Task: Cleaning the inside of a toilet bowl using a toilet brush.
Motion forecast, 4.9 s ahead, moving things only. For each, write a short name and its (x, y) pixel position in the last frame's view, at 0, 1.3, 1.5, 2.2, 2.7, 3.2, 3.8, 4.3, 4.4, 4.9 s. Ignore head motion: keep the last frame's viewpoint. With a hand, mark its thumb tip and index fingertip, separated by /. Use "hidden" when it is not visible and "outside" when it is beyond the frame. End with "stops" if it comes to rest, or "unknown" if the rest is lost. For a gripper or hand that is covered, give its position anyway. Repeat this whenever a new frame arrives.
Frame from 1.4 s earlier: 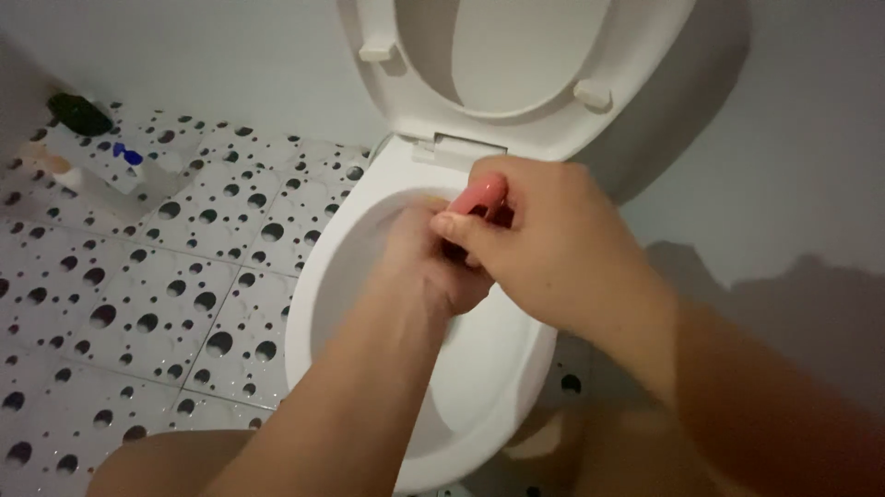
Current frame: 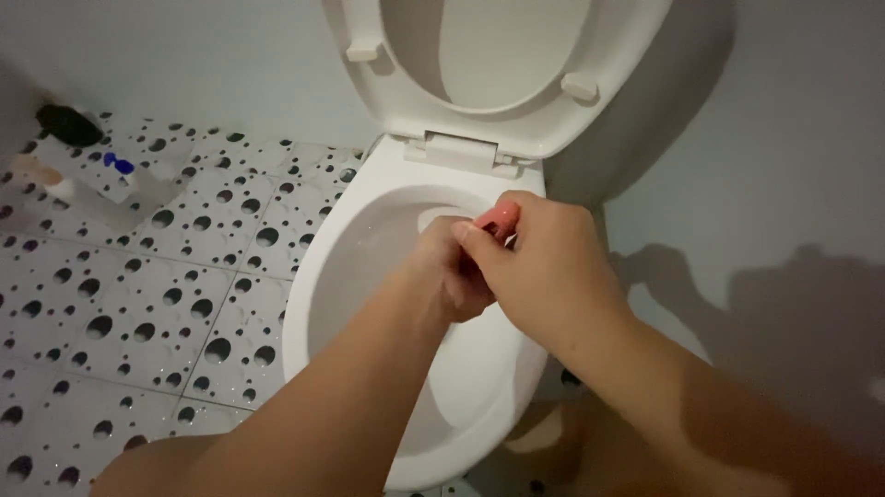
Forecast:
pink toilet brush: (492, 222) (493, 214) (484, 211) (473, 218) (461, 262) (452, 271) (464, 275) (485, 286) (475, 296) (415, 263)
left hand: (491, 222)/(509, 217) (491, 232)/(512, 221) (480, 219)/(509, 241) (522, 230)/(508, 251) (504, 271)/(490, 287) (492, 289)/(484, 295) (503, 288)/(498, 288) (542, 286)/(538, 289) (545, 295)/(543, 290) (479, 297)/(479, 298)
right hand: (465, 225)/(488, 233) (458, 224)/(491, 237) (455, 212)/(488, 227) (444, 143)/(483, 145) (439, 186)/(479, 199) (440, 205)/(470, 220) (445, 194)/(485, 192) (450, 226)/(466, 211) (440, 238)/(465, 230) (401, 280)/(429, 285)

